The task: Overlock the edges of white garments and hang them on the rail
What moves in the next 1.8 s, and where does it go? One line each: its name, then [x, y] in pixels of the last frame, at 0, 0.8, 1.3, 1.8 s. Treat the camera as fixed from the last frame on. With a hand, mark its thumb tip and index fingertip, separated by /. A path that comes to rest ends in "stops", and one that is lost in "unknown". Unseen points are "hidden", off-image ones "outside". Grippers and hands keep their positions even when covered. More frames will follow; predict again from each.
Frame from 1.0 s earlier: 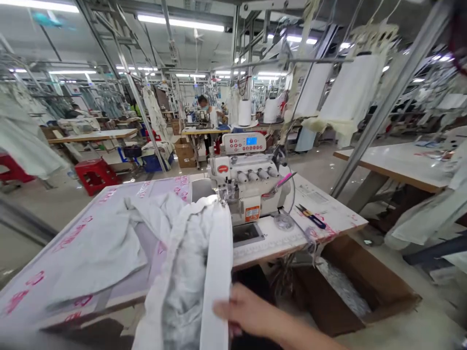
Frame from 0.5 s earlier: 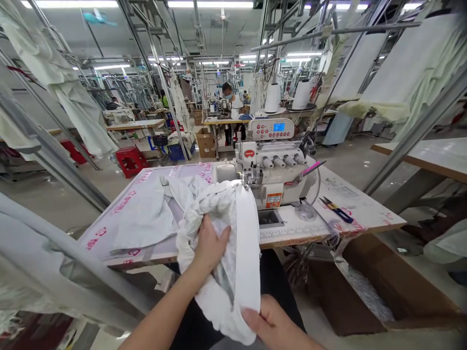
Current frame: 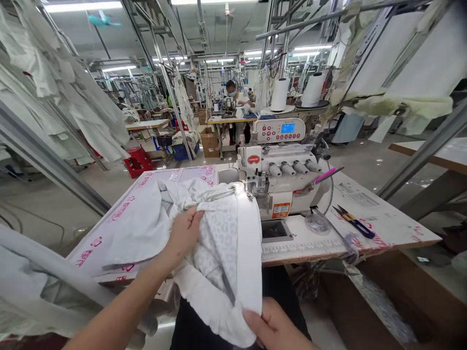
white trousers with elastic waistband: [196, 238] [188, 212] [178, 208] [167, 217]
left hand: [202, 211]/[203, 220] [237, 203]/[240, 192] [222, 216]/[227, 195] [217, 222]/[219, 199]
right hand: [246, 309]/[254, 334] [241, 230]/[247, 248] [219, 236]/[217, 244] [356, 217]/[351, 222]

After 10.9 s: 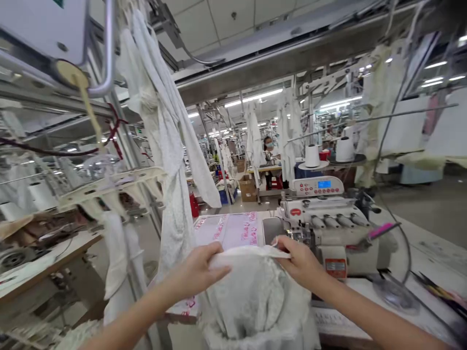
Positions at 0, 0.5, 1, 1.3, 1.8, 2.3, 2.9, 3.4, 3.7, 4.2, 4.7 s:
white trousers with elastic waistband: [252, 297] [284, 321] [250, 265] [251, 249] [245, 254] [245, 257] [255, 245] [262, 247] [262, 249] [263, 244] [261, 274]
left hand: [230, 271]/[224, 266] [266, 349]/[272, 311] [230, 188]/[227, 194] [274, 268]/[274, 264] [263, 271]/[257, 280] [248, 270]/[247, 274] [292, 238]/[293, 239] [289, 227]/[292, 223] [287, 224]/[292, 219] [293, 280]/[292, 289] outside
right hand: [272, 252]/[270, 251] [290, 259]/[300, 269] [334, 296]/[330, 299] [291, 271]/[287, 281] [287, 281]/[298, 298] [285, 280]/[301, 295] [302, 290]/[305, 304] [303, 267]/[304, 278] [303, 264]/[307, 278] [305, 258]/[312, 274] outside

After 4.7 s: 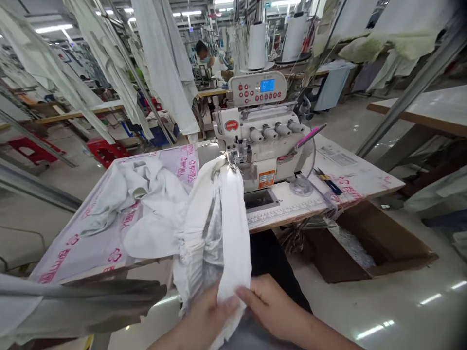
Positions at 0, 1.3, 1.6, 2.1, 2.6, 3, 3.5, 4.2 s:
white trousers with elastic waistband: [186, 214] [173, 203] [177, 203] [175, 197] [174, 230] [168, 218] [178, 213] [171, 203]
left hand: [238, 297]/[248, 288] [184, 189]/[189, 196] [182, 170]/[184, 181] [216, 198]/[219, 203] outside [207, 221]/[195, 210] [179, 193]/[180, 205] [187, 162]/[190, 163]

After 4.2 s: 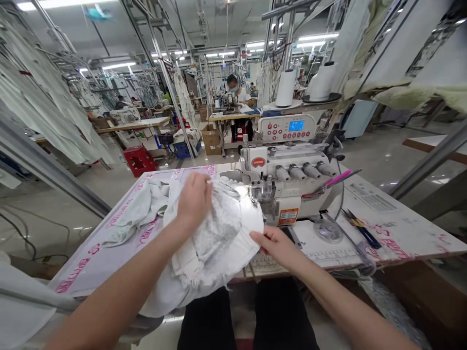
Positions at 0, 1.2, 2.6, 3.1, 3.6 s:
white trousers with elastic waistband: [193, 233] [198, 257] [196, 271] [199, 261] [199, 248]
left hand: [214, 193]/[216, 193] [209, 232]/[201, 246] outside [235, 260]/[231, 244] [202, 224]/[205, 230]
right hand: [251, 234]/[260, 248] [249, 348]/outside outside outside [249, 319]/[251, 343]

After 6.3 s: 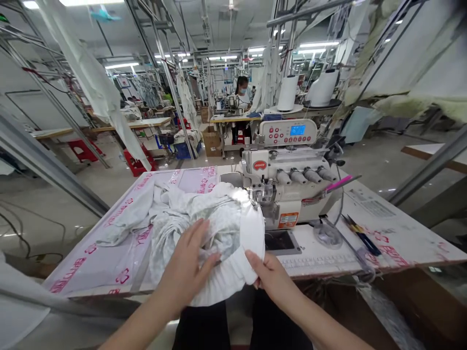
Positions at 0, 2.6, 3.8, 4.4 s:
white trousers with elastic waistband: [190, 226] [202, 242] [204, 256] [206, 250]
left hand: [211, 262]/[214, 252] [204, 215]/[206, 219] outside [209, 236]/[209, 246]
right hand: [249, 253]/[252, 280] [248, 332]/[249, 344] outside [250, 339]/outside

